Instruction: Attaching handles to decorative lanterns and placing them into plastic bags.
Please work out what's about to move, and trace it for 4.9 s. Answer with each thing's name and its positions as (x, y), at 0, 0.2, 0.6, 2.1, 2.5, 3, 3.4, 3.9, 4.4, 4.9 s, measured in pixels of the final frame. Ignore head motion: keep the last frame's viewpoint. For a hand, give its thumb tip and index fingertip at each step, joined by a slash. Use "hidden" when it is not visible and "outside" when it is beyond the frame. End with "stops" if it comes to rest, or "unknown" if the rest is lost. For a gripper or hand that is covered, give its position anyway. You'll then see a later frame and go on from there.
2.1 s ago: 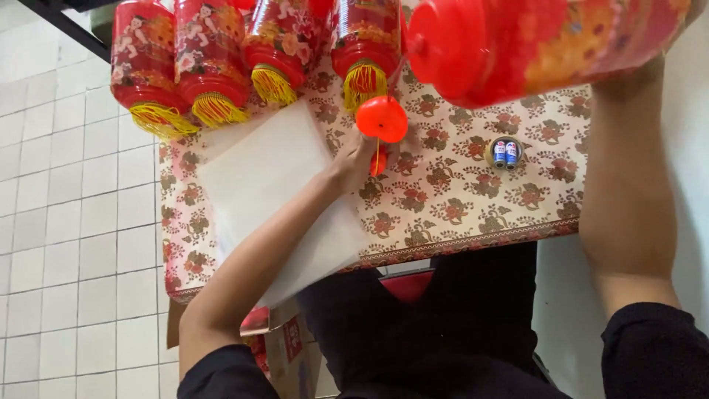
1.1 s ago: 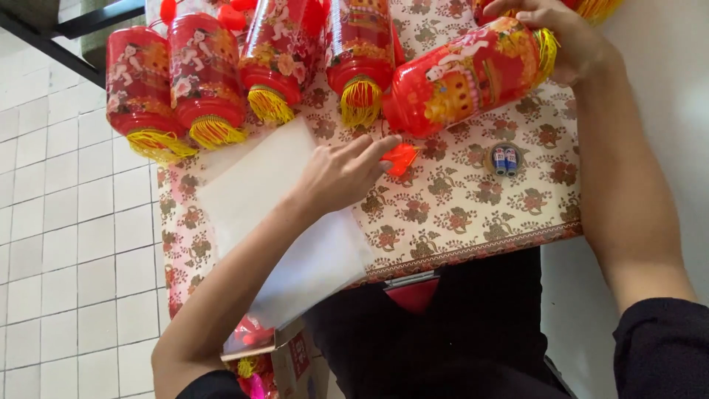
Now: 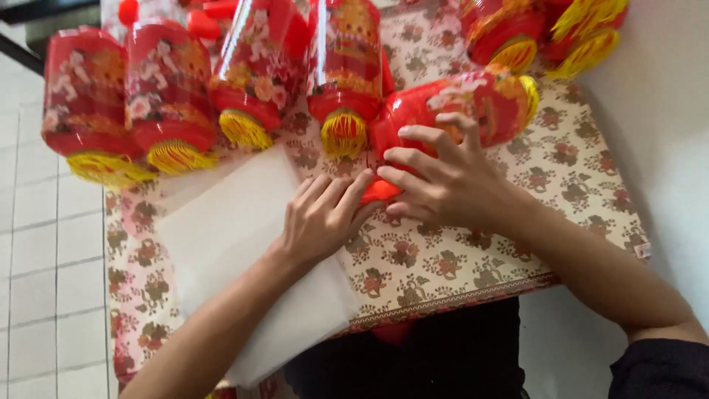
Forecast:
red-orange handle tube: (371, 193) (373, 198) (377, 200) (373, 190) (373, 190) (376, 192) (376, 192) (368, 187) (347, 195) (364, 210)
red-orange handle cap: (390, 190) (393, 196) (395, 196) (395, 185) (392, 187) (393, 189) (391, 190) (398, 177) (393, 211) (398, 217)
left hand: (382, 198)/(367, 172) (381, 200)/(374, 185) (382, 209)/(372, 185) (385, 205)/(373, 170) (375, 196)/(366, 185) (382, 204)/(373, 182) (383, 201)/(370, 185) (368, 189)/(357, 185) (364, 202)/(362, 183) (377, 214)/(382, 183)
right hand: (386, 207)/(382, 171) (388, 194)/(391, 182) (390, 203)/(400, 181) (388, 182)/(389, 171) (382, 186)/(386, 174) (391, 178)/(391, 175) (391, 172)/(388, 174) (395, 170)/(397, 167) (396, 219)/(396, 197) (488, 219)/(491, 175)

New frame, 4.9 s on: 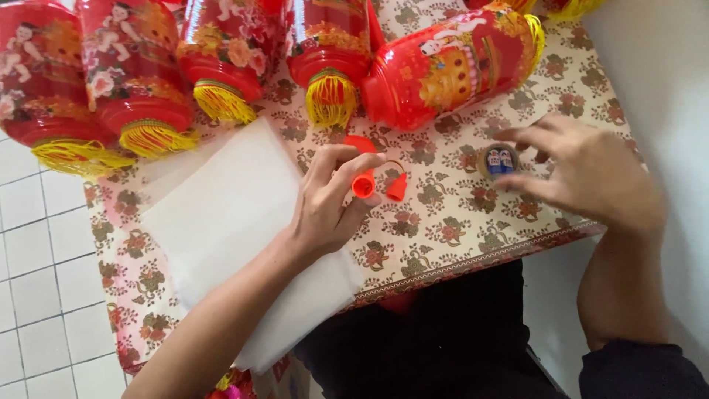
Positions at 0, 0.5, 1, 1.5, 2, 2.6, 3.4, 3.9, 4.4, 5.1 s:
red-orange handle tube: (362, 185) (384, 201) (372, 192) (370, 177) (368, 173) (366, 176) (370, 192) (377, 195) (373, 194) (367, 185)
blue and white battery: (494, 162) (495, 167) (499, 140) (399, 145) (401, 135) (388, 166) (371, 192) hidden hidden hidden
blue and white battery: (505, 161) (505, 161) (505, 161) (505, 161) (505, 161) (505, 161) (505, 161) (502, 166) (501, 170) (386, 182)
left hand: (378, 188)/(380, 154) (397, 200)/(395, 178) (381, 194)/(382, 177) (382, 185)/(375, 162) (381, 182)/(375, 158) (378, 188)/(378, 164) (372, 193)/(372, 185) (379, 198)/(383, 186) (367, 196)/(385, 185) (378, 193)/(378, 169)
right hand: (494, 184)/(495, 138) (479, 179)/(501, 160) (487, 142)/(478, 129) (397, 148)/(396, 130) (413, 108)/(381, 136) (405, 160)/(385, 150) (369, 209)/(353, 171) (488, 170)/(468, 141) (489, 191)/(478, 167) (389, 203)/(384, 179)

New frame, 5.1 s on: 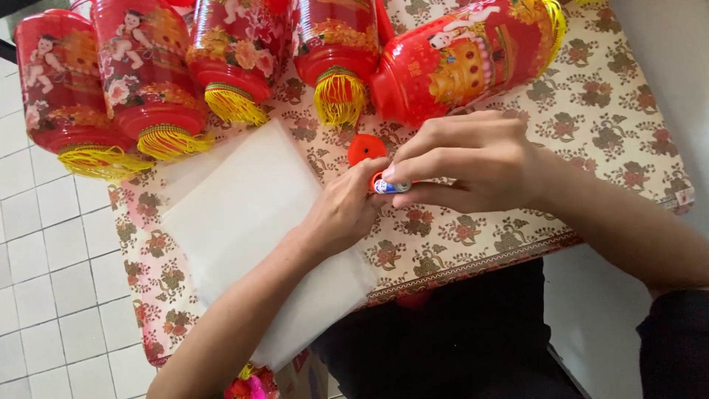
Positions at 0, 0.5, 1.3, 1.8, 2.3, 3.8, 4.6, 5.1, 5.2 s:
red-orange handle tube: (377, 184) (376, 187) (357, 163) (376, 167) (373, 170) (367, 165) stops
blue and white battery: (391, 186) (378, 181) (364, 154) hidden hidden hidden hidden hidden hidden
left hand: (388, 192)/(388, 167) (384, 192)/(390, 173) (371, 172)/(354, 148) (378, 176)/(380, 149) (383, 178)/(384, 155) (374, 171)/(373, 147) (376, 173)/(368, 150) (376, 171)/(355, 159) (378, 174)/(356, 157)
right hand: (396, 206)/(391, 181) (378, 198)/(383, 185) (410, 171)/(400, 158) (398, 174)/(393, 154) (398, 173)/(393, 159) (394, 164)/(381, 157) (396, 168)/(391, 147) stops

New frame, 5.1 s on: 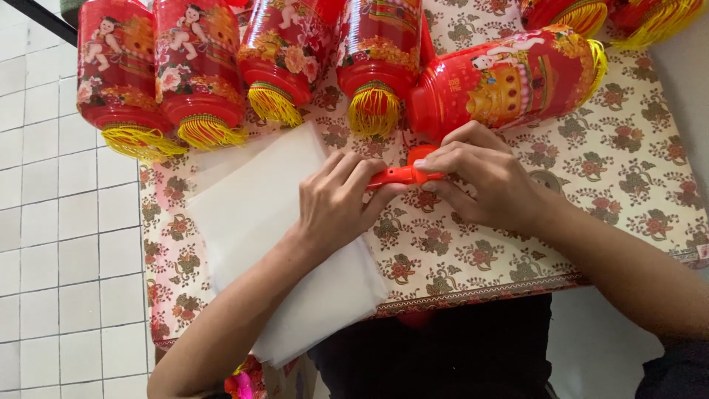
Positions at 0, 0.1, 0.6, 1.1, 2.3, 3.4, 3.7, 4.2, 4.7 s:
red lantern with yellow tassel: (504, 82) (504, 82) (504, 82) (504, 82) (504, 82) (504, 82) (509, 93) (478, 101) (431, 117)
red-orange handle tube: (388, 176) (388, 178) (390, 176) (397, 177) (397, 174) (388, 168) (364, 138) (338, 134) (342, 134)
red-orange handle cap: (425, 173) (425, 174) (424, 172) (421, 174) (423, 171) (422, 165) (388, 121) (339, 91) (352, 105)
red-orange heart-shaped piece on a cord: (423, 155) (423, 155) (423, 155) (423, 155) (423, 155) (421, 179) (414, 157) (391, 18) (360, 34)
left hand: (401, 186)/(382, 172) (402, 189)/(383, 171) (400, 183)/(393, 170) (395, 182)/(396, 172) (401, 185)/(401, 164) (389, 166)/(384, 150) (352, 152)/(358, 111) (337, 141)/(348, 118) (336, 145)/(357, 135)
right hand: (422, 183)/(419, 167) (420, 184)/(417, 167) (421, 183)/(420, 168) (418, 182)/(414, 171) (423, 180)/(425, 163) (438, 181)/(455, 113) (506, 154)/(511, 37) (570, 90)/(471, 86) (478, 139)/(427, 102)

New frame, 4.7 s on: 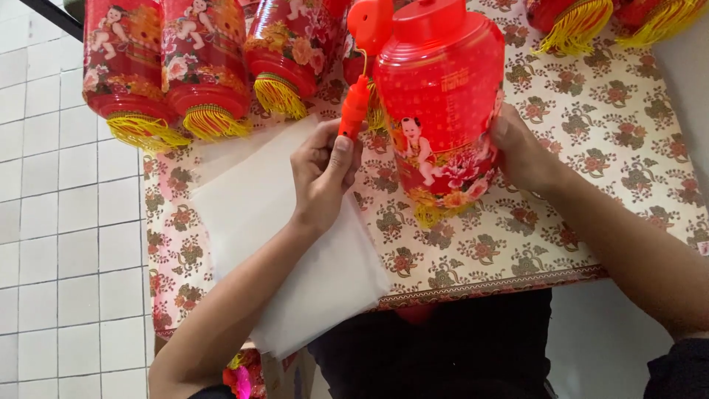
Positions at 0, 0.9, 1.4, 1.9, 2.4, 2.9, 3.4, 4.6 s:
red lantern with yellow tassel: (440, 105) (501, 62) (496, 60) (477, 73) (474, 72) (473, 73) (516, 36) (513, 66)
red-orange handle tube: (349, 124) (336, 130) (338, 133) (351, 143) (357, 150) (362, 161) (381, 154) (404, 178)
red-orange handle cap: (359, 95) (338, 99) (338, 102) (356, 120) (367, 127) (375, 141) (408, 136) (434, 171)
red-orange heart-shaped piece on a cord: (370, 22) (360, 38) (378, 22) (380, 30) (368, 39) (359, 66) (415, 95) (424, 146)
left hand: (342, 135)/(364, 126) (325, 126)/(354, 140) (324, 128)/(355, 140) (341, 145)/(366, 152) (351, 157)/(373, 154) (363, 169)/(374, 168) (391, 161)/(384, 136) (411, 184)/(403, 164)
right hand: (488, 127)/(435, 93) (455, 73)/(555, 46) (447, 81)/(583, 46) (446, 103)/(569, 41) (443, 97)/(560, 37) (441, 97)/(559, 38) (482, 70)/outside (432, 167)/(430, 133)

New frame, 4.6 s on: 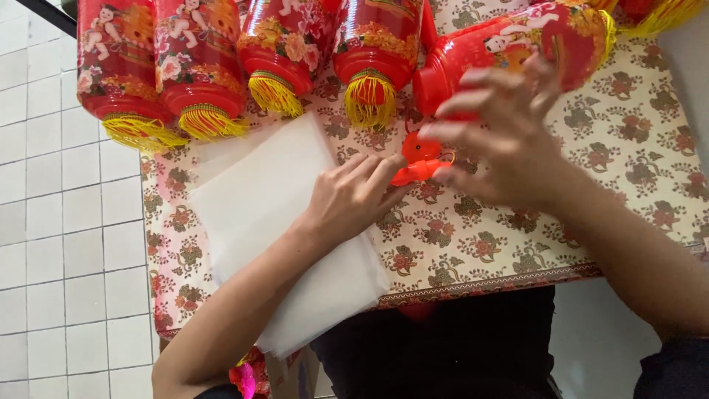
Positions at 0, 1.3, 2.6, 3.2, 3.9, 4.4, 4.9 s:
left hand: (410, 182)/(402, 162) (420, 193)/(399, 156) (394, 163)/(399, 165) (419, 190)/(402, 158) (416, 192)/(396, 159) (415, 185)/(394, 164) (419, 193)/(395, 166)
right hand: (431, 165)/(429, 130) (414, 176)/(425, 159) (416, 175)/(431, 157) (418, 174)/(428, 159) (421, 164)/(424, 155) (417, 167)/(423, 154) (415, 171)/(419, 158)

